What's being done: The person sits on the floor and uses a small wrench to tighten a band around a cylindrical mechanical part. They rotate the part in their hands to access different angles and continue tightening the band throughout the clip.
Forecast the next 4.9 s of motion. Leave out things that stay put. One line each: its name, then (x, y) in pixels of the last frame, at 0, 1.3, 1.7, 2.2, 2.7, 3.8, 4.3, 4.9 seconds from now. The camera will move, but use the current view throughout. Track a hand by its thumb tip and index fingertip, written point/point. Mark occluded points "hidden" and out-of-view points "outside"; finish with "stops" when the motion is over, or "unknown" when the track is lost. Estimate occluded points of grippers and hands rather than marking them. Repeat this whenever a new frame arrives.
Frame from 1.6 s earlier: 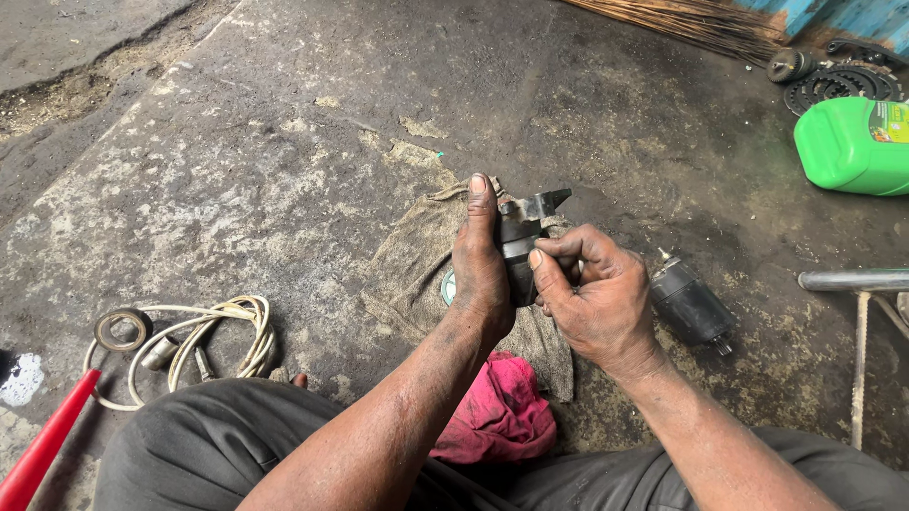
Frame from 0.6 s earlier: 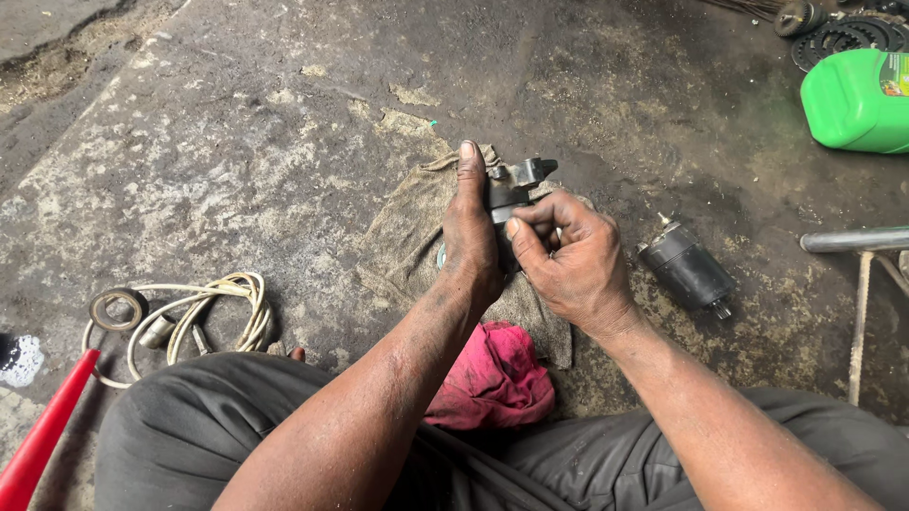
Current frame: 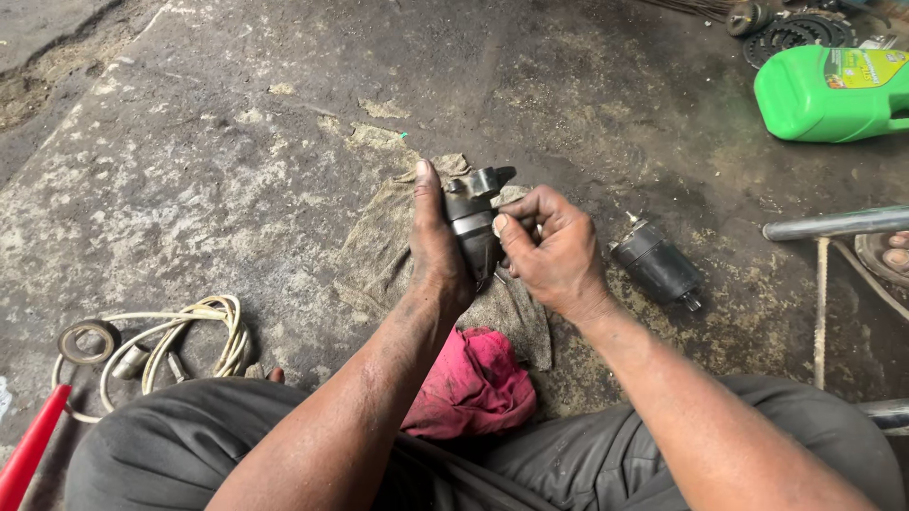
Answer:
left hand: (414, 170)/(485, 181) (430, 163)/(487, 184) (431, 165)/(496, 183) (436, 162)/(506, 185) (438, 155)/(525, 175) (443, 157)/(517, 182) stops

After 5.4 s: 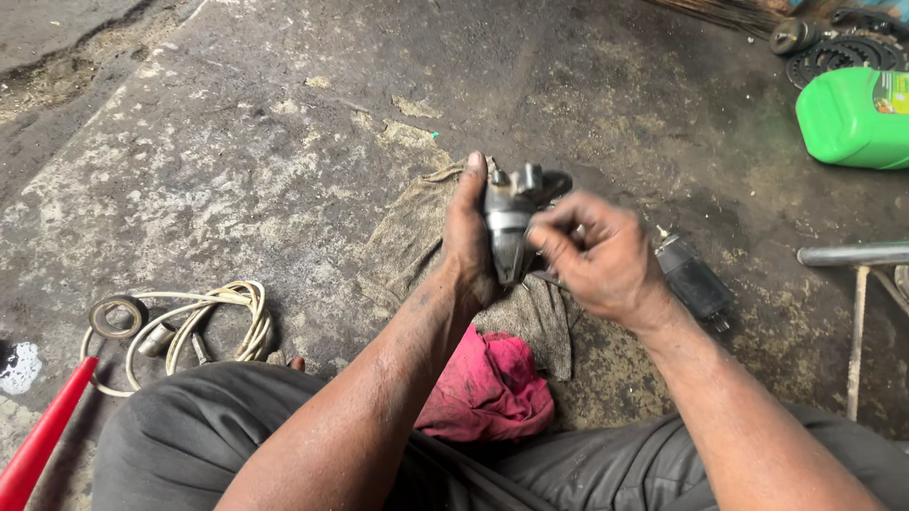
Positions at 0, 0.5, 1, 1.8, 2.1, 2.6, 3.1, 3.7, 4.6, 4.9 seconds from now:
dark metal motor housing with silver band: (511, 220) (507, 228) (508, 225) (502, 215) (505, 225) (525, 225) (520, 235) (512, 228) (487, 216) (489, 217)
left hand: (468, 157)/(550, 180) (467, 165)/(550, 190) (466, 166)/(547, 187) (456, 162)/(532, 181) (460, 159)/(533, 181) (480, 174)/(556, 197) (470, 174)/(550, 193) (463, 170)/(538, 192) (441, 169)/(516, 175) (444, 157)/(515, 172)
right hand: (532, 237)/(537, 235) (535, 239)/(536, 234) (537, 232)/(539, 227) (528, 241)/(534, 238) (524, 254)/(528, 250) (555, 252)/(561, 248) (548, 270)/(558, 267) (536, 278)/(541, 274) (519, 249)/(525, 241) (514, 261)/(518, 252)

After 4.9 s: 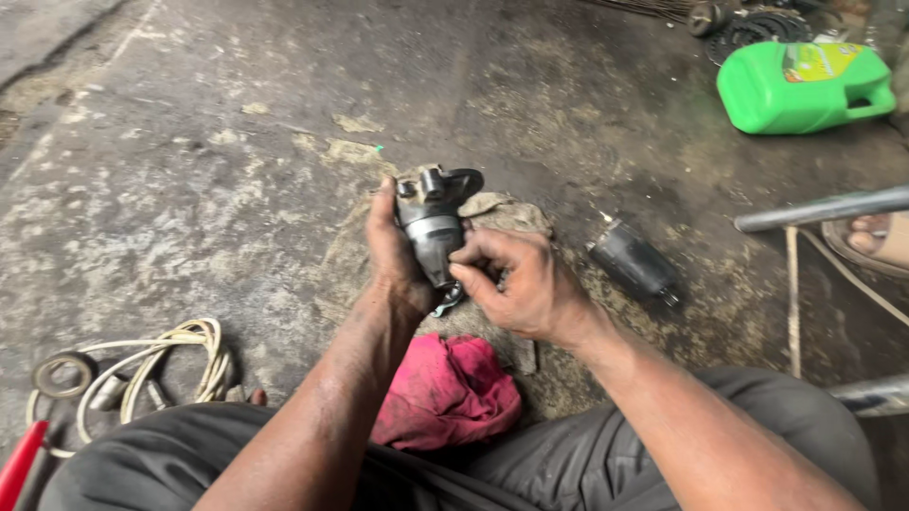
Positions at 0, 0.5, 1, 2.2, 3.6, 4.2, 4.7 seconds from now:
dark metal motor housing with silver band: (433, 226) (443, 228) (445, 232) (448, 237) (455, 234) stops
left hand: (381, 173)/(453, 179) (397, 182)/(466, 191) (401, 182)/(469, 185) (399, 185)/(473, 187) (407, 180)/(472, 193) (411, 178)/(472, 191) (417, 183)/(482, 201)
right hand: (456, 267)/(460, 258) (472, 251)/(473, 248) (471, 238)/(475, 238) (467, 247)/(472, 250) stops

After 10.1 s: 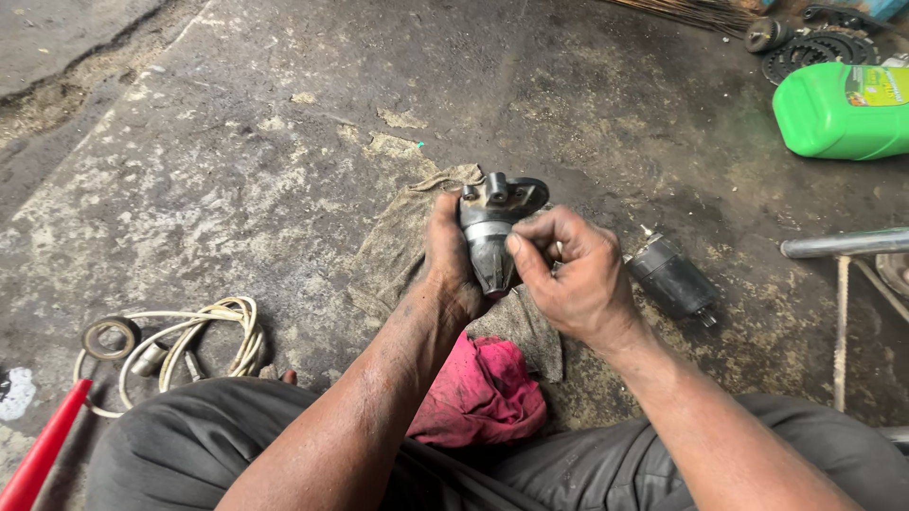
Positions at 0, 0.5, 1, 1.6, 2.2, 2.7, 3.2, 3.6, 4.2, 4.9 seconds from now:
dark metal motor housing with silver band: (490, 229) (471, 225) (474, 221) (475, 220) (486, 225) (502, 234) (503, 229) (507, 227) stops
left hand: (452, 194)/(505, 203) (433, 191)/(492, 194) (429, 185)/(490, 190) (436, 179)/(499, 189) (451, 179)/(509, 199) (464, 178)/(522, 199) (467, 172)/(537, 196) (476, 172)/(540, 196) (471, 180)/(522, 206) (476, 172)/(523, 196)
right hand: (510, 250)/(516, 257) (494, 265)/(499, 261) (505, 250)/(512, 251) (505, 250)/(511, 252) (508, 249)/(511, 247) (524, 237)/(527, 233) (522, 243)/(526, 238) (523, 232)/(524, 227) (498, 259)/(503, 257) (501, 256)/(508, 250)

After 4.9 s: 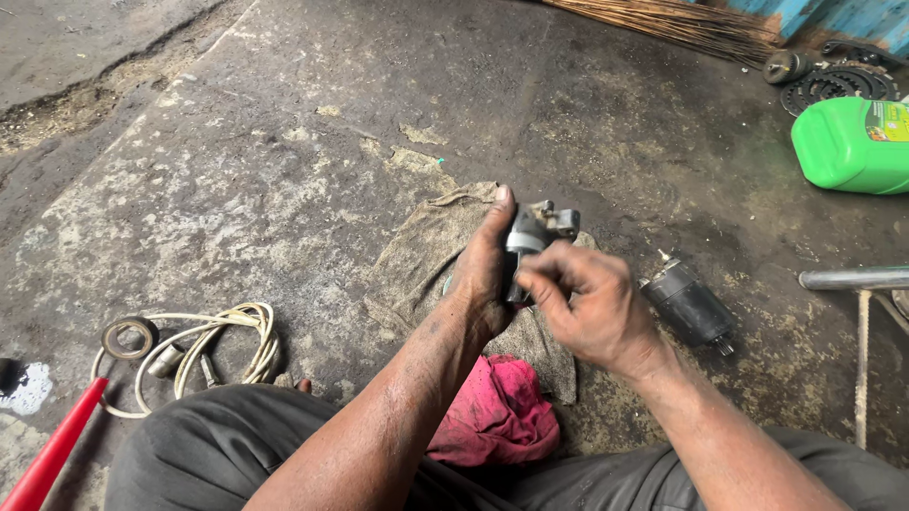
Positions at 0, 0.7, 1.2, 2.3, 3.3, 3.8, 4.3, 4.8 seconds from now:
left hand: (499, 191)/(544, 217) (507, 195)/(547, 223) (511, 195)/(559, 227) (498, 202)/(554, 226) (486, 199)/(543, 222) (478, 192)/(523, 216) (486, 194)/(537, 215) (493, 192)/(545, 213)
right hand: (523, 276)/(530, 271) (525, 286)/(529, 280) (530, 298)/(536, 294) (547, 261)/(550, 257) (530, 267)/(534, 268) (524, 281)/(531, 277) (528, 277)/(535, 276) (548, 253)/(552, 253)

